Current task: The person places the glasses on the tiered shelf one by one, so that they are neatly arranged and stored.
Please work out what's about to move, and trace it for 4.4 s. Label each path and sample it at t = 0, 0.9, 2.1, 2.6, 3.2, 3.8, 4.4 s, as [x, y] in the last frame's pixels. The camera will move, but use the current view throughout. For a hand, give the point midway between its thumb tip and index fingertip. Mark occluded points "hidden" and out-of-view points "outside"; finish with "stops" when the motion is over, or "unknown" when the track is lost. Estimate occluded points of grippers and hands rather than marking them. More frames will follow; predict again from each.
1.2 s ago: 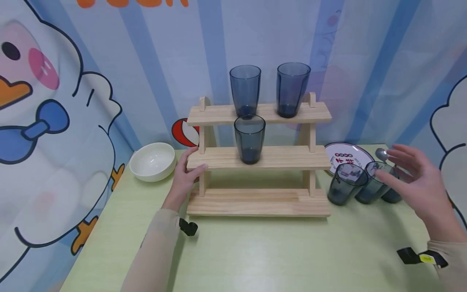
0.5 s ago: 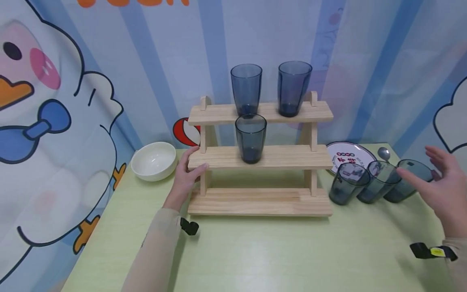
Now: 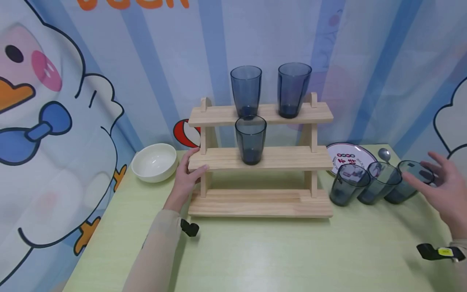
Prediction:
smoky blue glass: [408, 182] [408, 183] [426, 193] [430, 186] [398, 165] [352, 156] [323, 147]
right hand: [403, 160] [393, 170] [416, 178] [422, 169] [387, 152] [342, 144] [316, 135]

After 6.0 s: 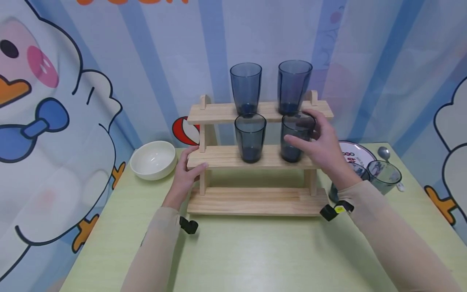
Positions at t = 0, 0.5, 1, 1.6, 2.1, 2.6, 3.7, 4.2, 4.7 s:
right hand: [288, 124] [289, 125] [297, 128] [322, 128] [353, 133] [376, 145] [368, 167] stops

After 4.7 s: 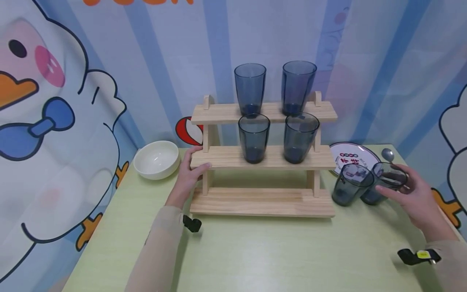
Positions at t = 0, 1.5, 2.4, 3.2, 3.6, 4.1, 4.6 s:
smoky blue glass: [383, 183] [393, 190] [322, 193] [283, 185] [268, 185] [261, 186] [257, 185]
right hand: [371, 171] [382, 177] [316, 181] [279, 175] [265, 175] [258, 176] [254, 176]

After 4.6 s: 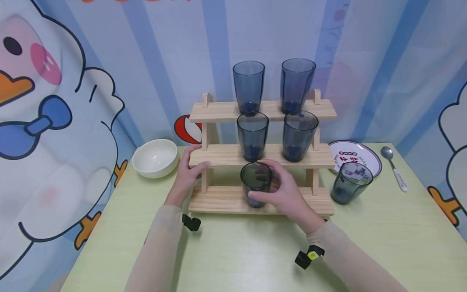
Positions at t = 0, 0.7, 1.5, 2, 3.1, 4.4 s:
right hand: [252, 175] [251, 176] [279, 179] [316, 174] [347, 168] [346, 171]

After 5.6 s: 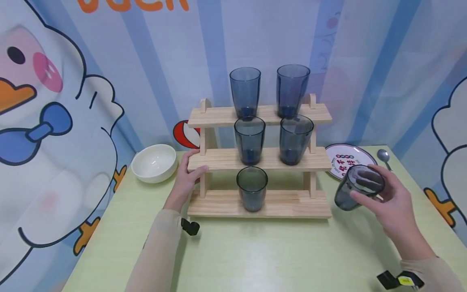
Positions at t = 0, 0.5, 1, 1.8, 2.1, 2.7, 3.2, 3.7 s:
smoky blue glass: [358, 187] [343, 187] [324, 187] [301, 189] [300, 190] stops
right hand: [351, 175] [335, 176] [316, 177] [295, 178] [293, 177] stops

